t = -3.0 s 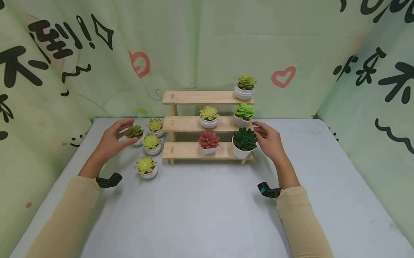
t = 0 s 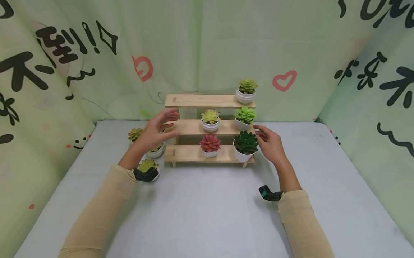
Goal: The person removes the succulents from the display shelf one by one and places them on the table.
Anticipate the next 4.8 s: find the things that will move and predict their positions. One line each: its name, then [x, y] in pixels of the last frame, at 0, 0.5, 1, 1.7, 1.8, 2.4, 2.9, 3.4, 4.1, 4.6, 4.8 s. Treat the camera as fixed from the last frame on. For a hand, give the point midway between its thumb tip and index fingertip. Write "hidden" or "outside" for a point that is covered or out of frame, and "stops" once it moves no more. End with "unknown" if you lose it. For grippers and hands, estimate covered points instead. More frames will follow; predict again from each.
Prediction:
left hand: [185, 121] [189, 120] [194, 119] [201, 118] [201, 118] [207, 118] [211, 119] [215, 118] [217, 119] [214, 119] [211, 119]

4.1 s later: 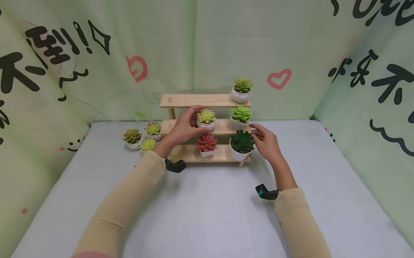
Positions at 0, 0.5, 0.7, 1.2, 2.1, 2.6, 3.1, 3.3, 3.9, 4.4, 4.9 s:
yellow-green succulent in round white pot: [206, 120] [203, 120] [200, 120] [194, 124] [179, 132] [166, 133] [156, 135] [152, 135] [140, 139] [134, 143] [130, 147]
left hand: [212, 118] [210, 119] [207, 119] [201, 123] [186, 130] [174, 131] [163, 132] [159, 134] [148, 137] [142, 140] [138, 145]

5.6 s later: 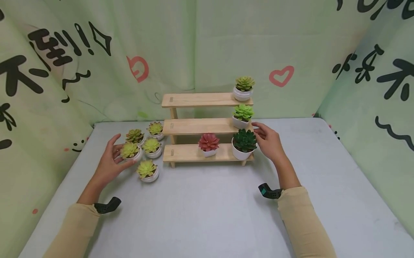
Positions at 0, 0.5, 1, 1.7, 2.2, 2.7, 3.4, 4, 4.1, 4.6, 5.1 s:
left hand: [136, 146] [135, 149] [137, 151] [135, 149] [136, 146] [143, 144] [162, 144] [168, 144] [169, 144] [177, 142] [184, 142]

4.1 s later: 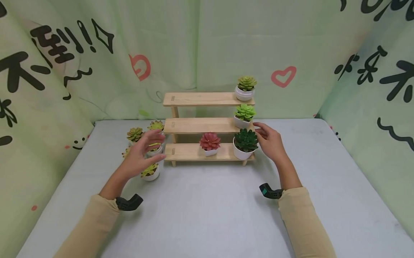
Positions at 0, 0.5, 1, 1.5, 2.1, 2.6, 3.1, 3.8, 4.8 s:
left hand: [170, 142] [178, 141] [185, 141] [191, 142] [198, 143] [203, 144] [207, 143] [213, 142] [214, 141]

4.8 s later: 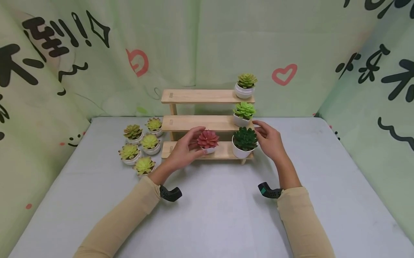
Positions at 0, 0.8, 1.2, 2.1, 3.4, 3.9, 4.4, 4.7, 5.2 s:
red succulent in white pot: [208, 141] [198, 144] [195, 145] [176, 148] [145, 154] [132, 156] [117, 164] [113, 169] [119, 178]
left hand: [212, 139] [203, 142] [200, 144] [180, 146] [150, 152] [138, 154] [127, 162] [124, 167] [129, 176]

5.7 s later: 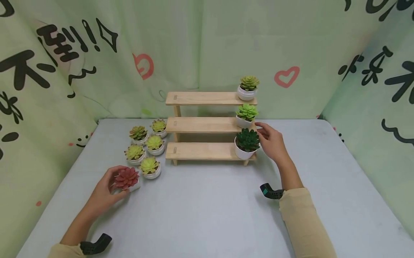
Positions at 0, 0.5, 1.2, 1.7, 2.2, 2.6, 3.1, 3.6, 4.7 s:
left hand: [137, 178] [135, 174] [139, 146] [159, 129] [172, 123] [177, 121] stops
right hand: [260, 128] [260, 128] [260, 127] [260, 127] [260, 127] [260, 127] [260, 127] [264, 122] [261, 94]

